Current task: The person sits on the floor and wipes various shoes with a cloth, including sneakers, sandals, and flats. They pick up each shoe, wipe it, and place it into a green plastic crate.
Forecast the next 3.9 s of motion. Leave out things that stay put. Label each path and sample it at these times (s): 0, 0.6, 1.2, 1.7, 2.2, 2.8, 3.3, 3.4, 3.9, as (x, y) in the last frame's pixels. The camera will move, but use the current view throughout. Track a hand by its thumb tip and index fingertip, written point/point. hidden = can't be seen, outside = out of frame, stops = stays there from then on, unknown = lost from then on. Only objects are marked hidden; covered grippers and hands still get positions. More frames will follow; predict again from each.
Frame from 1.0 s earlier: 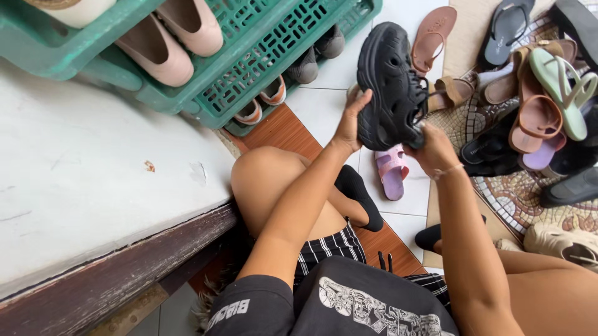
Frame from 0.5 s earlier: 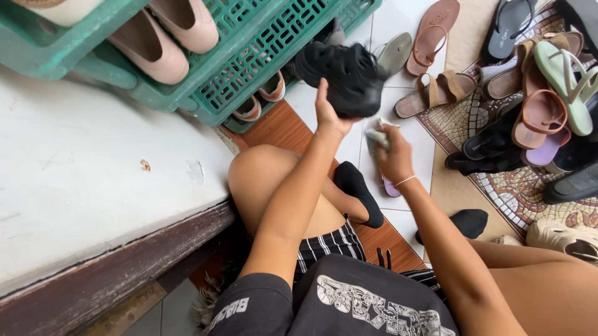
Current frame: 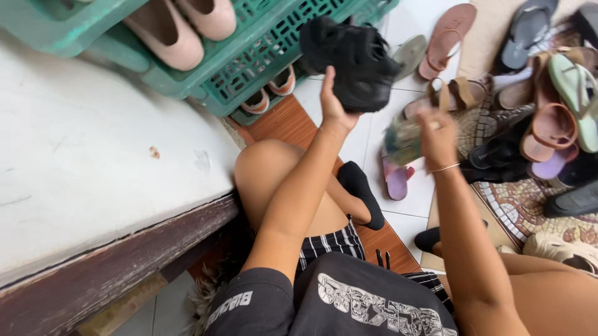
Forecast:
black chunky clog shoe: (353, 63) (289, 39) (279, 53) (271, 65) stops
black chunky clog shoe: hidden hidden hidden (593, 156) (593, 156) (593, 156) outside (591, 124) (414, 89)
green and white patterned cloth: (404, 142) hidden hidden hidden (442, 217) (563, 179) (588, 187) (568, 180) (529, 110)
left hand: (332, 68)/(356, 59) (265, 81)/(262, 95) (243, 83)/(250, 84) (374, 104)/(367, 102) (416, 159)/(410, 157) (452, 176)/(444, 174) (445, 147)/(441, 151) (445, 134)/(446, 137) (395, 111)/(404, 96)
right hand: (415, 114)/(416, 116) (310, 68)/(324, 59) (256, 68)/(259, 58) (379, 110)/(385, 104) (467, 203)/(488, 200) (584, 180)/outside outside (582, 158)/outside (529, 107)/(535, 98)

